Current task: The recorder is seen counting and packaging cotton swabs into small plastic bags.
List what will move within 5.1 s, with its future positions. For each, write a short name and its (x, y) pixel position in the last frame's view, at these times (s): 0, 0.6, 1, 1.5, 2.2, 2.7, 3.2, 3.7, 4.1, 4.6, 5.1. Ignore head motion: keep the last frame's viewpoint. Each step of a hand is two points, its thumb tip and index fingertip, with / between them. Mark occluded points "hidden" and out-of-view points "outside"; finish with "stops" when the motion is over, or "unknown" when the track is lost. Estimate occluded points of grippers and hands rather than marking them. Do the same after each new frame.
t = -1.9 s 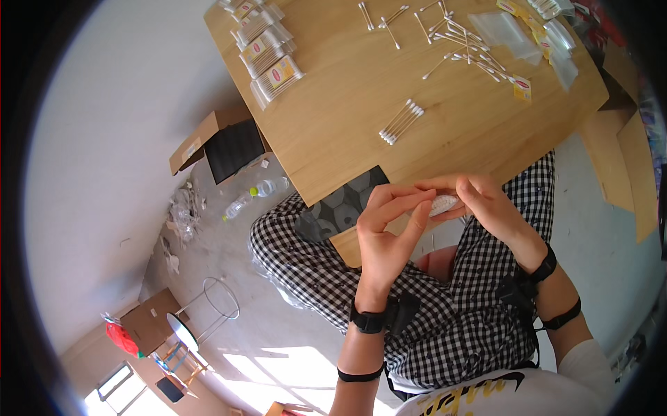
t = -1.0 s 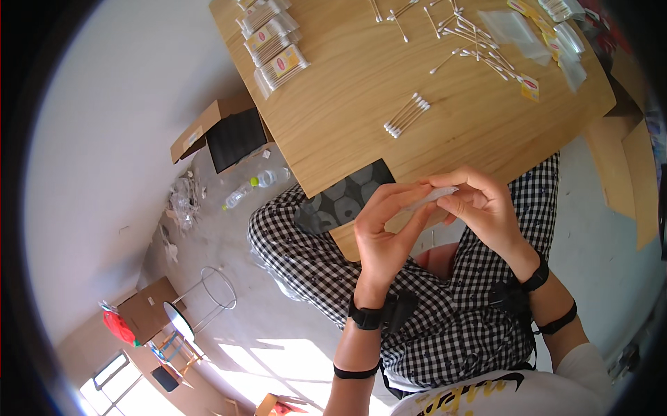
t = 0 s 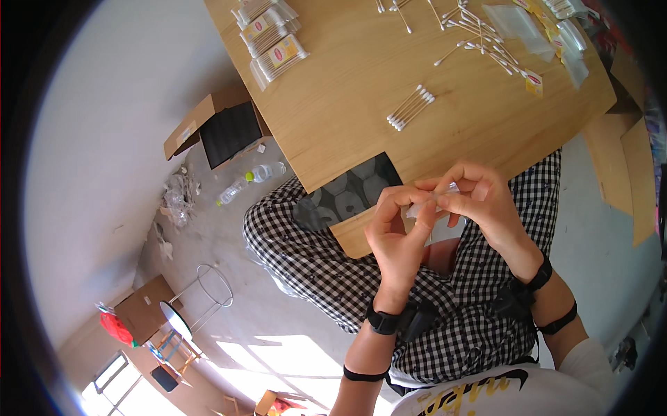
clear bag of cotton swabs with yellow label: (432, 204) (430, 199) (429, 208) (423, 211) (425, 203) (422, 206) (435, 206) (433, 208) (451, 227) (464, 235) (459, 261)
left hand: (428, 204)/(425, 198) (427, 205)/(425, 190) (417, 215)/(416, 206) (413, 211)/(413, 205) (409, 205)/(420, 195) (419, 207)/(418, 197) (428, 206)/(430, 197) (445, 217)/(425, 186) (455, 246)/(450, 223) (454, 264)/(443, 223) (441, 266)/(417, 254)
right hand: (441, 194)/(440, 191) (449, 194)/(440, 186) (446, 197)/(437, 193) (439, 205)/(432, 195) (435, 197)/(427, 184) (440, 201)/(435, 197) (459, 204)/(454, 200) (474, 195)/(466, 187) (469, 196)/(473, 197) (497, 203)/(499, 205) (493, 254)/(509, 248)

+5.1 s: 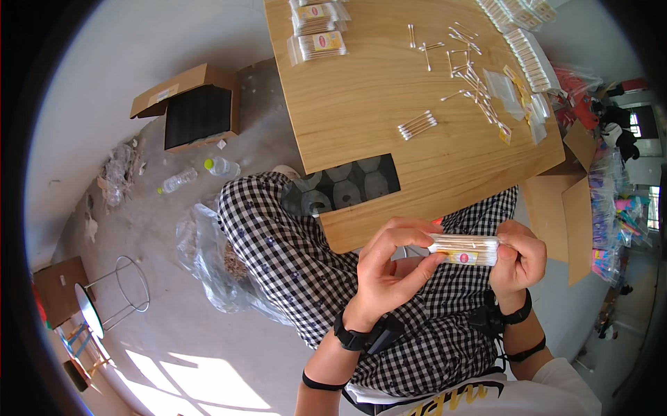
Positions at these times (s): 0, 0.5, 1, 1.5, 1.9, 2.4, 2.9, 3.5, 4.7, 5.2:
clear bag of cotton swabs with yellow label: (464, 250) (466, 254) (465, 242) (459, 237) (452, 239) (460, 256) (476, 305) (475, 335) stops
left hand: (441, 260)/(428, 242) (441, 263)/(431, 254) (455, 300)/(436, 216) (459, 285)/(445, 210) (437, 257)/(442, 232) (458, 275)/(449, 252) (450, 328)/(449, 302) (464, 340)/(481, 324) (447, 341)/(461, 332) (447, 349)/(452, 338)
right hand: (492, 242)/(506, 235) (490, 258)/(508, 246) (481, 203)/(473, 210) (462, 212)/(456, 220) (479, 205)/(465, 222) (498, 254)/(496, 238) (504, 290)/(509, 280) (480, 341)/(488, 317) (473, 347)/(490, 320) (469, 356)/(493, 331)

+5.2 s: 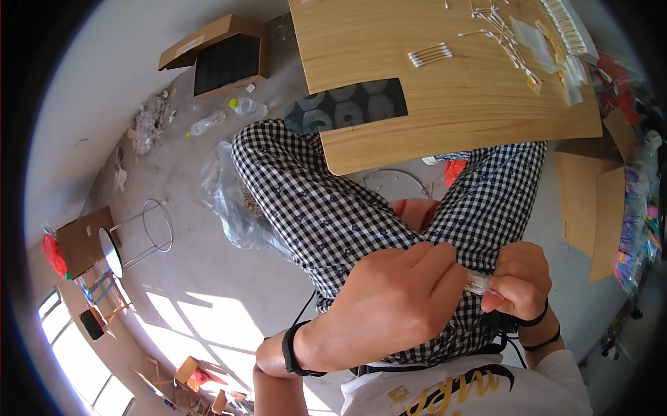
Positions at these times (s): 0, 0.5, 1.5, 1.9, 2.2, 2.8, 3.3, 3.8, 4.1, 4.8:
clear bag of cotton swabs with yellow label: (471, 281) (473, 281) (476, 277) (472, 282) (477, 276) (471, 280) (485, 277) (483, 294) (483, 301) (494, 291)
left hand: (441, 295)/(447, 280) (439, 296)/(446, 281) (442, 282)/(452, 266) (448, 291)/(452, 277) (454, 301)/(463, 257) (447, 287)/(452, 255) (451, 282)/(456, 259) (441, 296)/(449, 278) (437, 301)/(445, 289) (444, 294)/(460, 274)
right hand: (466, 311)/(496, 284) (467, 312)/(494, 281) (475, 299)/(496, 270) (482, 300)/(497, 278) (510, 297)/(510, 274) (477, 337)/(504, 308) (488, 335)/(517, 311) (480, 360)/(509, 336) (479, 369)/(510, 344) (494, 350)/(525, 323)

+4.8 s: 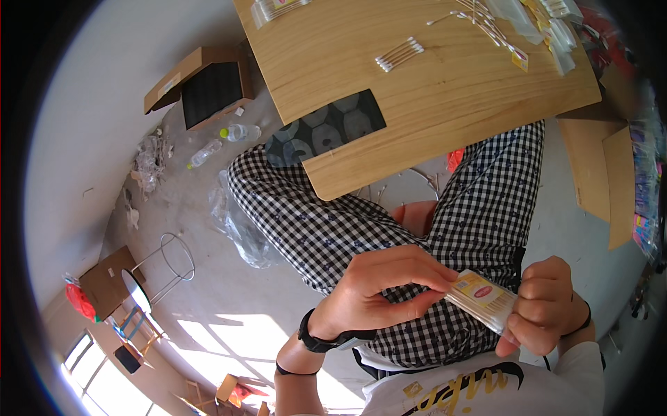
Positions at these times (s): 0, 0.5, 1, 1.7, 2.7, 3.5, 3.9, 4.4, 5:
clear bag of cotton swabs with yellow label: (482, 298) (489, 267) (467, 210) (486, 200) (487, 205) (487, 213) (474, 219) (458, 191) (450, 138)
left hand: (435, 303)/(447, 285) (469, 283)/(470, 236) (461, 240)/(443, 214) (479, 237)/(456, 214) (462, 259)/(461, 252) (453, 254)/(453, 241) (461, 257)/(480, 219) (436, 208)/(426, 177) (436, 146)/(439, 122)
right hand: (485, 353)/(513, 328) (474, 215)/(463, 226) (524, 196)/(472, 209) (526, 161)/(497, 188) (530, 161)/(515, 190) (526, 165)/(506, 186) (508, 162)/(484, 182) (521, 188)/(496, 168) (466, 133)/(458, 125)

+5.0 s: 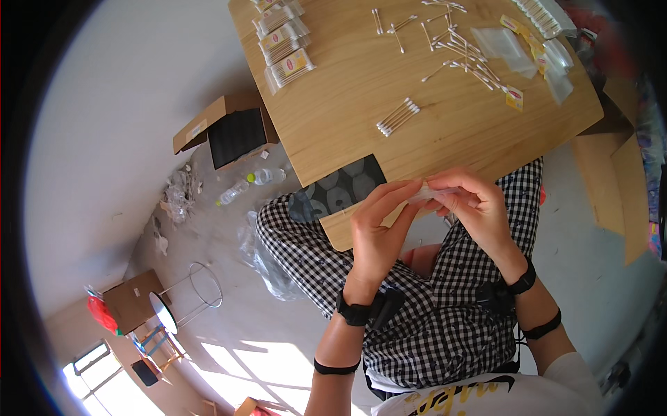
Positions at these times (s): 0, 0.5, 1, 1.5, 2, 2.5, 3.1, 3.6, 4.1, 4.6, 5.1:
clear bag of cotton swabs with yellow label: (428, 198) (423, 200) (425, 196) (430, 199) (425, 205) (416, 202) (418, 203) (421, 199) (423, 208) (427, 268) (432, 284)
left hand: (418, 205)/(419, 185) (409, 204)/(412, 195) (412, 204)/(414, 193) (419, 203)/(419, 190) (411, 204)/(413, 195) (412, 205)/(406, 200) (411, 205)/(410, 192) (408, 205)/(408, 194) (410, 211)/(409, 202) (397, 273)/(397, 264) (394, 281)/(391, 274)
right hand: (442, 192)/(435, 186) (438, 193)/(434, 191) (432, 192)/(425, 185) (441, 194)/(433, 187) (436, 197)/(429, 193) (424, 200)/(421, 192) (432, 195)/(423, 187) (433, 197)/(424, 189) (434, 201)/(426, 196) (432, 288)/(428, 260) (439, 293)/(432, 278)

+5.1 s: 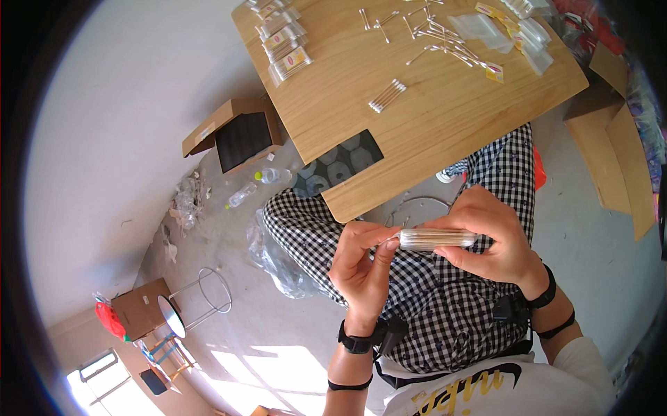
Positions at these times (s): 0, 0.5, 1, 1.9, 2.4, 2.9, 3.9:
clear bag of cotton swabs with yellow label: (437, 239) (440, 237) (400, 217) (463, 260) (464, 269) (467, 272) (472, 299)
left hand: (397, 241)/(394, 232) (418, 270)/(413, 263) (428, 253)/(429, 249) (455, 281)/(440, 252) (434, 286)/(412, 269) (441, 286)/(428, 276) (430, 316)/(444, 294)
right hand: (446, 251)/(435, 231) (457, 241)/(445, 225) (442, 255)/(433, 232) (503, 252)/(504, 236) (498, 267)/(509, 244) (503, 278)/(508, 259) (508, 326)/(511, 286)

